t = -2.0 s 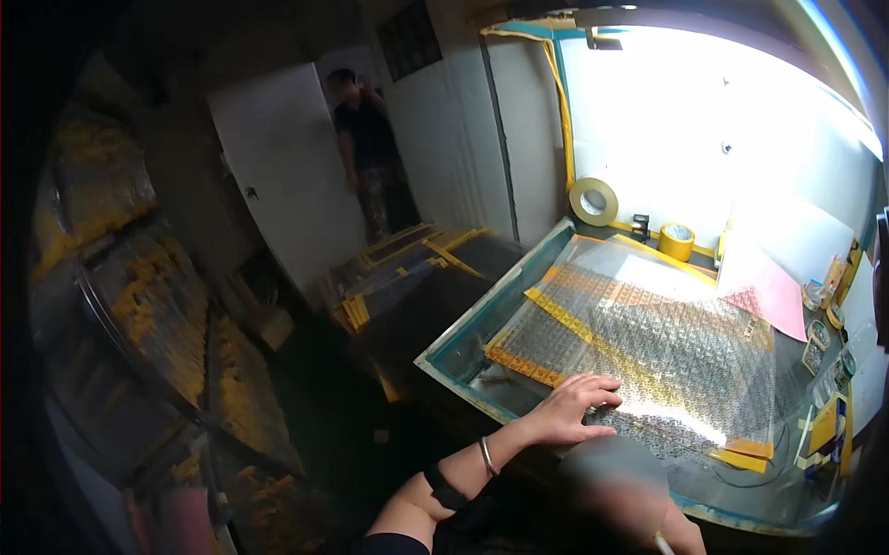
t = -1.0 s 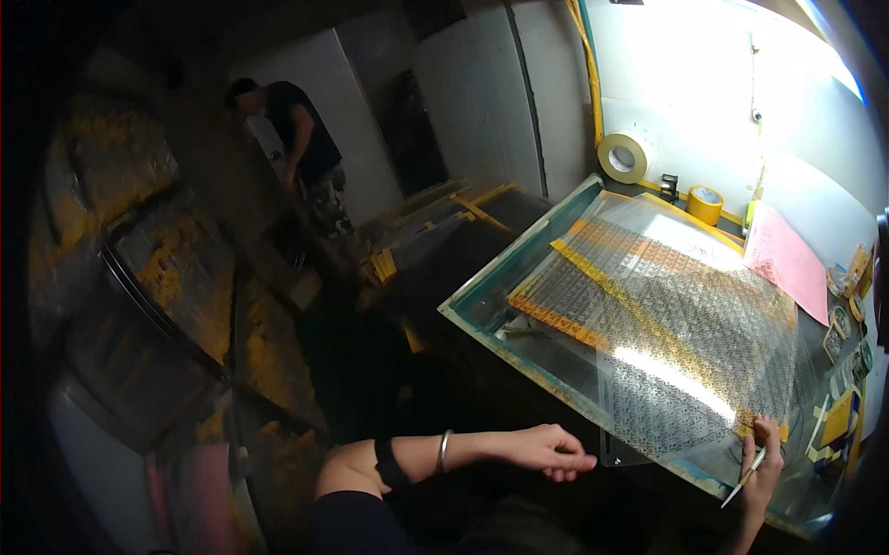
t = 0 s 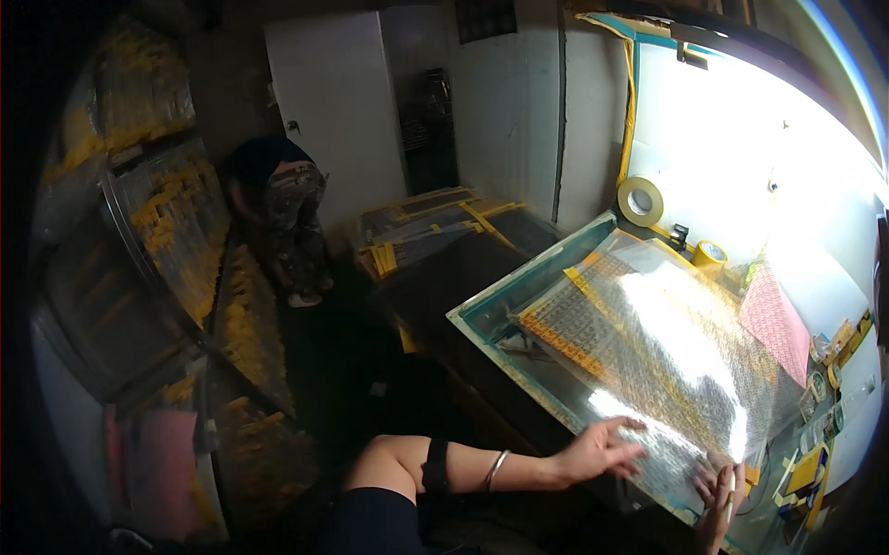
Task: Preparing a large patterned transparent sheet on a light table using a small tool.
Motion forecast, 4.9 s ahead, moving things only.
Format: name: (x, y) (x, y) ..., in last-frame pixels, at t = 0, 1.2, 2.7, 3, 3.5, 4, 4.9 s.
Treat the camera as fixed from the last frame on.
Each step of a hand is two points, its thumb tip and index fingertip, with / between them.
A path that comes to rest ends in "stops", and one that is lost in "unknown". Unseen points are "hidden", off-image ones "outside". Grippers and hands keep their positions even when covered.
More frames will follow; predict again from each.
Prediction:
transparent film sheet with black pattern: (688, 382) (692, 406) (683, 389) (693, 378) (695, 376) (688, 384) (699, 343)
white pen-shaped craft knife: (731, 497) (745, 511) (729, 514) (728, 517) (735, 516) (728, 512) (727, 510)
clear plastic board with slots: (681, 409) (677, 439) (659, 428) (670, 423) (672, 420) (670, 418) hidden
left hand: (638, 443)/(646, 427) (588, 453)/(611, 410) unknown
right hand: (731, 466)/(732, 454) (740, 480)/(754, 455) (727, 478)/(750, 452) (730, 479)/(749, 456) (732, 481)/(750, 460) (720, 480)/(740, 457) (725, 476)/(749, 457)

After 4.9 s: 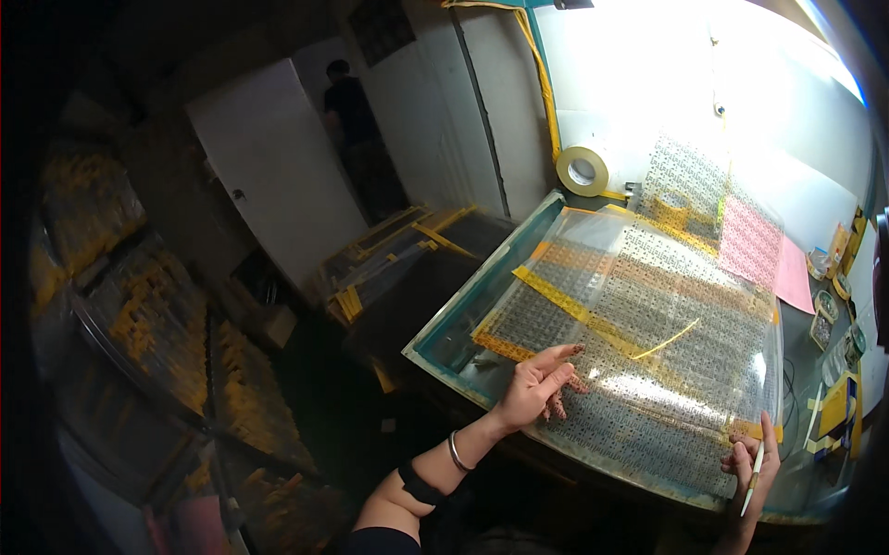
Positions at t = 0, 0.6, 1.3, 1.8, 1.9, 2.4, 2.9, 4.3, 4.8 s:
transparent film sheet with black pattern: (674, 312) (670, 331) (681, 336) (681, 335) (681, 331) (671, 332) (662, 336) (654, 347) (660, 343)
white pen-shaped craft knife: (753, 477) (763, 485) (758, 489) (761, 489) (760, 489) (761, 488) (724, 485) (712, 490) (736, 484)
left hand: (570, 367)/(580, 346) (566, 361)/(578, 337) (540, 356)/(550, 334) (542, 355)/(550, 333) (544, 356)/(552, 333) (546, 357)/(554, 335) (554, 362)/(559, 341) (547, 359)/(553, 337) (545, 360)/(550, 337)
right hand: (742, 443)/(766, 413) (752, 443)/(770, 418) (747, 447)/(754, 429) (748, 448)/(750, 437) (747, 449)/(749, 440) (763, 442)/(765, 431) (688, 458)/(686, 450) (674, 472)/(675, 468) (702, 458)/(701, 453)

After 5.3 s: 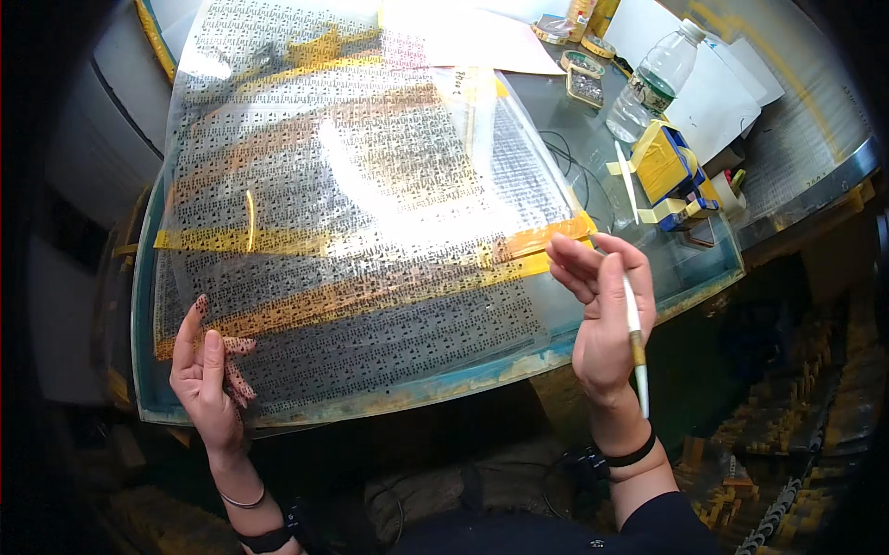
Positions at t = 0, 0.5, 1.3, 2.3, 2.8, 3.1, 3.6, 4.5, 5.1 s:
transparent film sheet with black pattern: (340, 201) (348, 222) (359, 227) (362, 227) (366, 223) (367, 223) (353, 231) stops
white pen-shaped craft knife: (633, 330) (479, 407) (455, 371) (451, 371) (444, 397) (459, 397) (475, 376) (467, 380) (459, 397)
left hand: (208, 332)/(202, 298) (248, 324)/(242, 290) (285, 339)/(272, 314) (283, 336)/(275, 322) (279, 336)/(269, 321) (279, 334)/(270, 321) (258, 327)/(257, 310) stops
right hand: (614, 256)/(593, 232) (404, 383)/(377, 340) (383, 384)/(381, 372) (381, 381)/(379, 369) (375, 374)/(361, 347) (386, 383)/(389, 387) (400, 344)/(399, 359) (394, 361)/(392, 372) (384, 387)/(375, 388)

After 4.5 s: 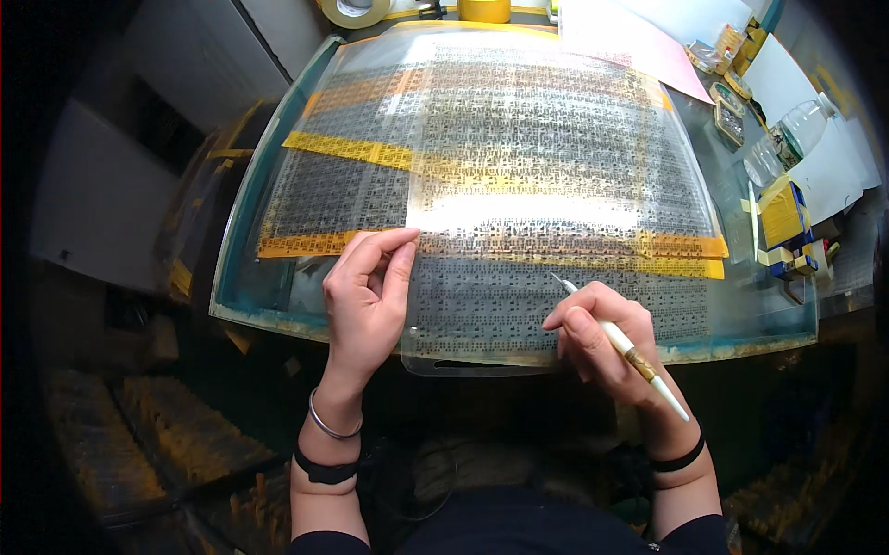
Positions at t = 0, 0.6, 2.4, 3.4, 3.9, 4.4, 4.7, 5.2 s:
white pen-shaped craft knife: (625, 350) (617, 362) (615, 355) (591, 361) (612, 363) stops
left hand: (407, 248)/(414, 231) (408, 249)/(412, 232) (398, 259)/(395, 242) (401, 260)/(400, 243) (400, 260)/(399, 243) stops
right hand: (565, 315)/(552, 326) (550, 337)/(533, 338) (555, 325)/(541, 321) (539, 335)/(527, 317) (552, 343)/(540, 350) stops

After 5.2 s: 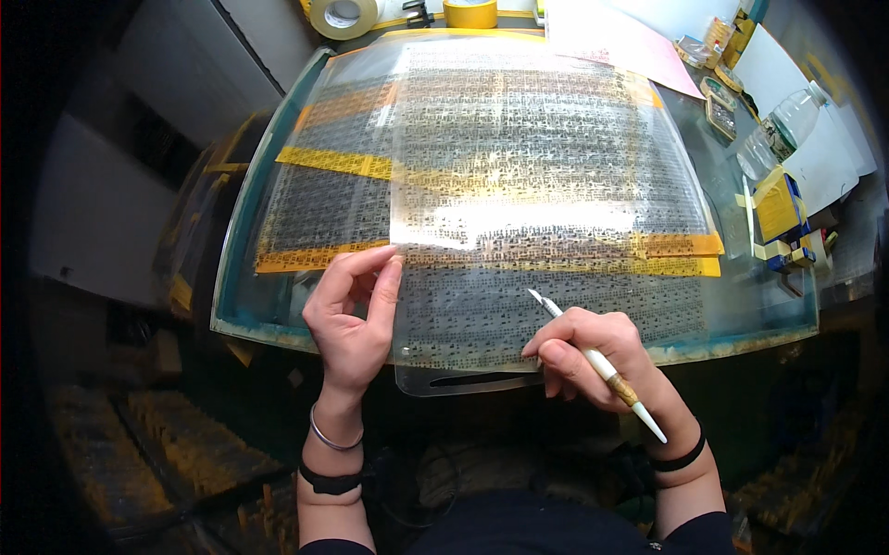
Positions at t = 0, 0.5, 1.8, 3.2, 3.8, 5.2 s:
white pen-shaped craft knife: (601, 366) (600, 366) (599, 367) (598, 366) (629, 338) (545, 344)
left hand: (394, 267)/(392, 248) (398, 266)/(391, 246) (385, 262)/(386, 240) (392, 261)/(393, 242) (434, 287)/(434, 249) (434, 288)/(452, 256)
right hand: (542, 348)/(533, 354) (540, 348)/(532, 352) (540, 351)/(532, 355) (537, 349)/(530, 353) (574, 306)/(561, 306) (478, 346)/(477, 337)

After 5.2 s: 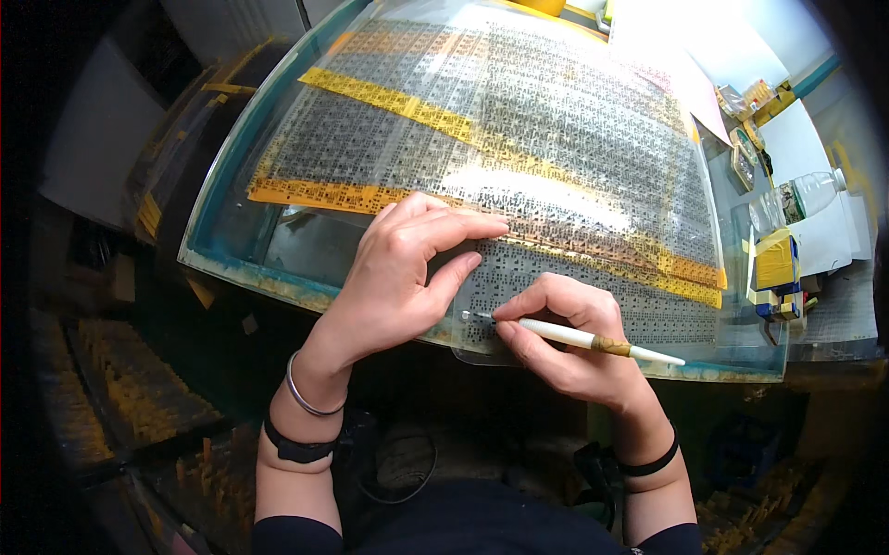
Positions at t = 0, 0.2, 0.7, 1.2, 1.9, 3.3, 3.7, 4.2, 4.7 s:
transparent film sheet with black pattern: (583, 187) (583, 187) (583, 187) (583, 187) (583, 187) (583, 187) (589, 187) (600, 198) (574, 204)
white pen-shaped craft knife: (581, 340) (582, 342) (579, 340) (576, 340) (580, 340) (597, 328) (580, 457) (750, 380) (754, 343)
clear plastic board with slots: (576, 233) (576, 233) (576, 233) (576, 233) (576, 233) (576, 233) (581, 231) (598, 241) (567, 250)
right hand: (508, 330)/(508, 320) (508, 331)/(508, 321) (507, 329)/(504, 317) (506, 329)/(503, 318) (509, 333)/(506, 321) (516, 324)/(516, 319) (508, 453)/(492, 438) (754, 322)/(735, 311) (754, 297)/(738, 285)

